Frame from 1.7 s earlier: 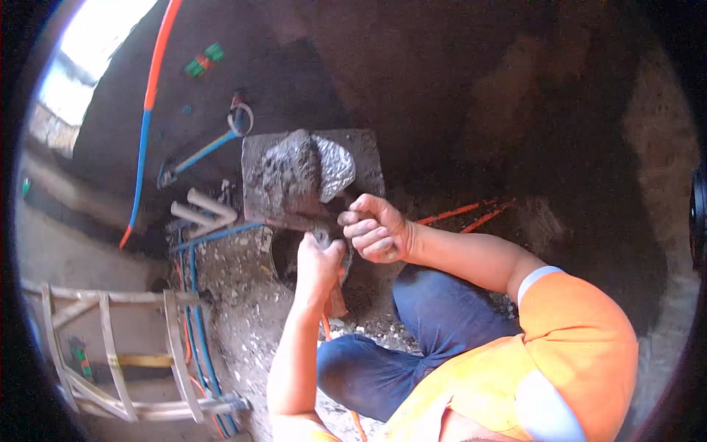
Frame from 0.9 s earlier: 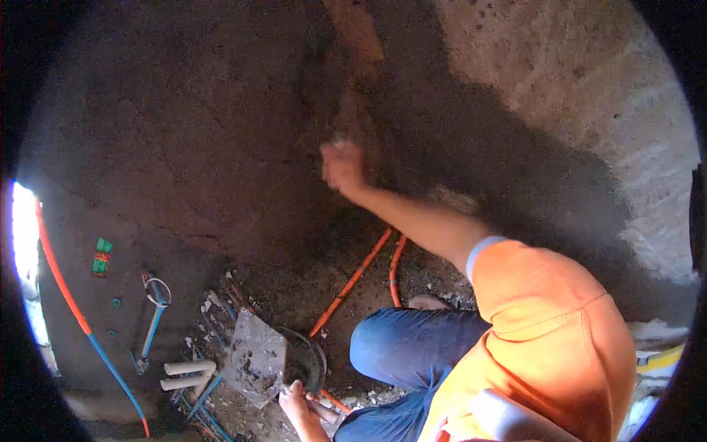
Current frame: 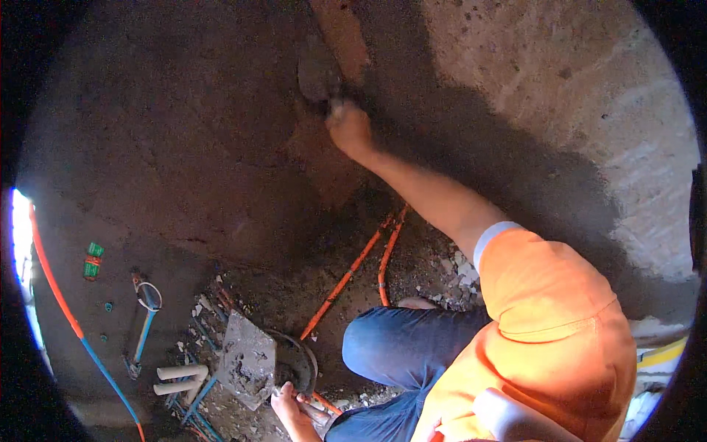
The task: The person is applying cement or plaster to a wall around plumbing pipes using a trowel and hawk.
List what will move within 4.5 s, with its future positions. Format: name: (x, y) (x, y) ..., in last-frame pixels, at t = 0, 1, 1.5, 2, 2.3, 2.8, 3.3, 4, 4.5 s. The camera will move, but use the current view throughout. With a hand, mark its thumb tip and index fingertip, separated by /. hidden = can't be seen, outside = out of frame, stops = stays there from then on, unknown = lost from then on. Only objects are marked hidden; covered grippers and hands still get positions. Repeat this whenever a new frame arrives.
square metal hawk with handle: (250, 362) (251, 357) (253, 356) (252, 360) (255, 356) (256, 349) (252, 359) (256, 350) (240, 347)
rounded trowel with wooden handle: (318, 75) (273, 104) (298, 75) (268, 44) (325, 56) (351, 82) (289, 93) (100, 193) (226, 327)
left hand: (288, 384)/(288, 387) (290, 382)/(288, 385) (290, 381)/(290, 386) (287, 381)/(289, 387) (291, 377)/(291, 374) (290, 375)/(290, 383) (290, 381)/(289, 387) (295, 379)/(292, 382) (285, 361)/(285, 368)
right hand: (331, 117)/(341, 108) (247, 150)/(253, 159) (245, 95)/(250, 101) (236, 101)/(244, 105) (327, 102)/(335, 94) (347, 129)/(353, 126) (248, 140)/(250, 145) (148, 279)/(170, 283) (281, 337)/(276, 323)

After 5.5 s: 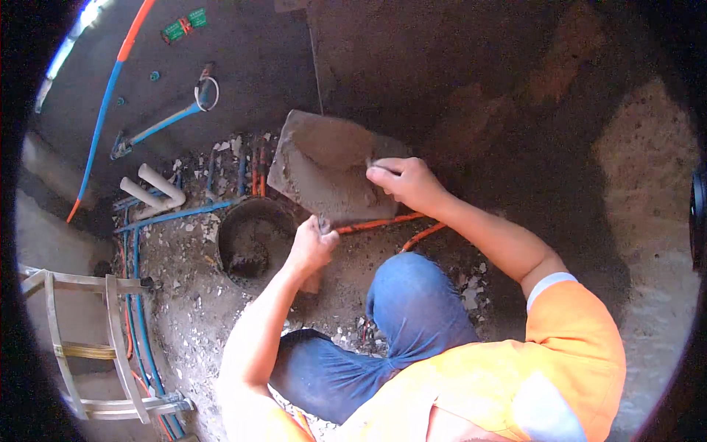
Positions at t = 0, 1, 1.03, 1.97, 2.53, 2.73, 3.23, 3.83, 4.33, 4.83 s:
square metal hawk with handle: (331, 182) (282, 213) (280, 214) (311, 217) stops
rounded trowel with wooden handle: (334, 146) (423, 145) (414, 147) (395, 77) (384, 67) (408, 49) (368, 142) (365, 120) (398, 19) (468, 40)
left hand: (336, 237)/(327, 234) (291, 268)/(286, 267) (290, 268)/(285, 269) (321, 269)/(313, 268) (323, 266)/(314, 265) (323, 266)/(316, 265) (324, 266)/(315, 265) (322, 264)/(315, 266) stops
right hand: (378, 176)/(385, 166) (463, 161)/(468, 155) (452, 162)/(458, 156) (426, 115)/(431, 103) (424, 90)/(429, 79) (439, 71)/(443, 58) (402, 156)/(407, 149) (399, 134)/(403, 122) (433, 50)/(442, 35) (473, 54)/(483, 50)

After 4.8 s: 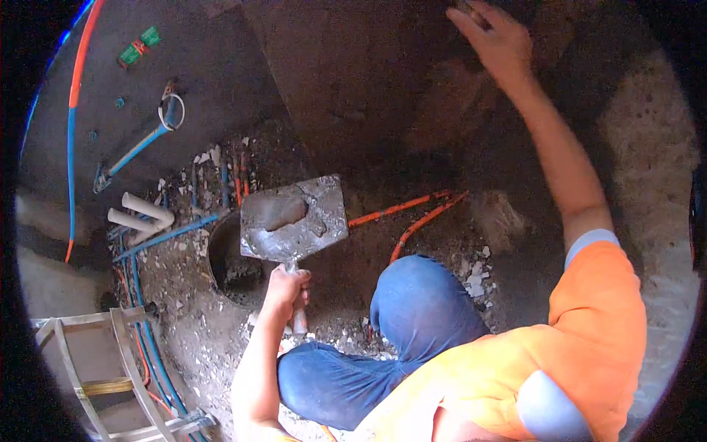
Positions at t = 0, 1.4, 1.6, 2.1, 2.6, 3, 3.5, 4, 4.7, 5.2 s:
square metal hawk with handle: (293, 220) (260, 243) (237, 308) (293, 323) (294, 321) (291, 322) (255, 252) (280, 194) (350, 229) (329, 211)
rounded trowel with wooden handle: (444, 6) (248, 202) (242, 229) (263, 293) (267, 285) (245, 283) (249, 235) (288, 172) (404, 135) (428, 76)
left hand: (308, 275)/(303, 276) (290, 287)/(285, 291) (275, 345)/(279, 350) (313, 359)/(308, 355) (315, 357)/(310, 355) (313, 358)/(308, 355) (292, 284)/(291, 290) (304, 250)/(300, 254) (342, 281)/(340, 280) (333, 268)/(327, 267)
right hand: (452, 21)/(464, 15) (298, 221)/(297, 207) (268, 226)/(273, 211) (263, 275)/(263, 271) (283, 280)/(295, 276) (264, 277)/(278, 281) (297, 260)/(296, 250) (349, 207)/(341, 185) (441, 153)/(447, 144) (460, 97)/(470, 90)

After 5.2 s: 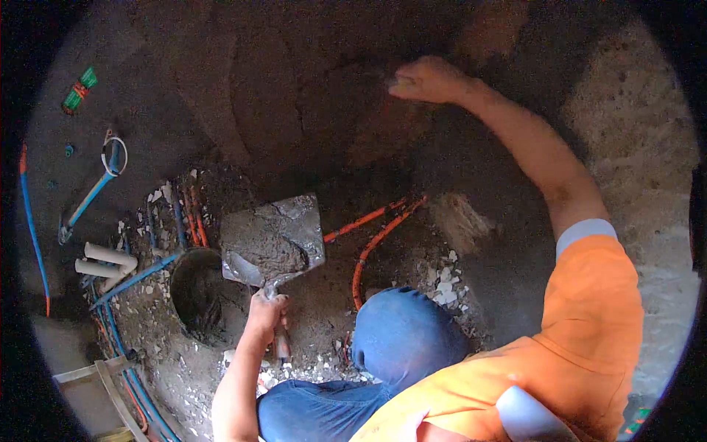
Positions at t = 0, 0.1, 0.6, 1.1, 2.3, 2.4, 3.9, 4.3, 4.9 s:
square metal hawk with handle: (273, 241) (271, 242) (262, 243) (261, 242) (266, 244) (265, 242) (259, 240) stops
rounded trowel with wooden handle: (356, 80) (358, 70) (331, 134) (334, 32) (276, 208) (295, 162) (325, 34) (323, 51) (339, 132)
right hand: (393, 96)/(405, 87) (400, 87)/(412, 77) (368, 144)/(379, 130) (389, 53)/(402, 44) (331, 230)/(345, 220) (349, 197)/(362, 184) (382, 72)/(400, 59) (376, 63)/(394, 50) (376, 137)/(384, 124)

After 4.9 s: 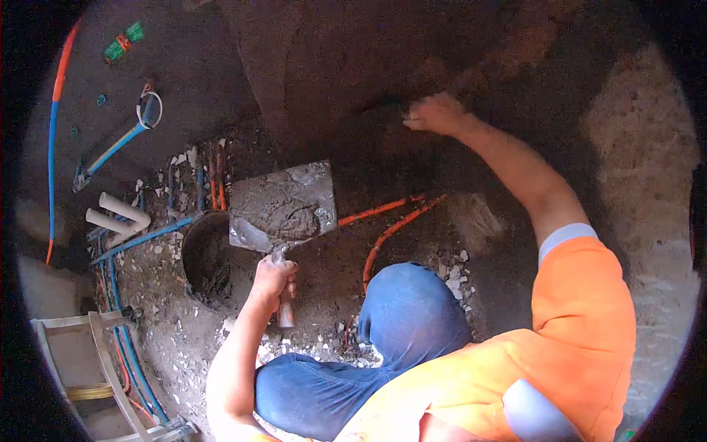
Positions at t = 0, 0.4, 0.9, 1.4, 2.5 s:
square metal hawk with handle: (282, 207) (284, 207) (282, 206) (283, 206) (253, 203)
rounded trowel with wooden handle: (376, 116) (358, 51) (370, 76) outside (288, 194)
right hand: (409, 125)/(418, 116) (408, 66)/(423, 56) (410, 86)/(422, 88) outside (330, 210)/(334, 199)

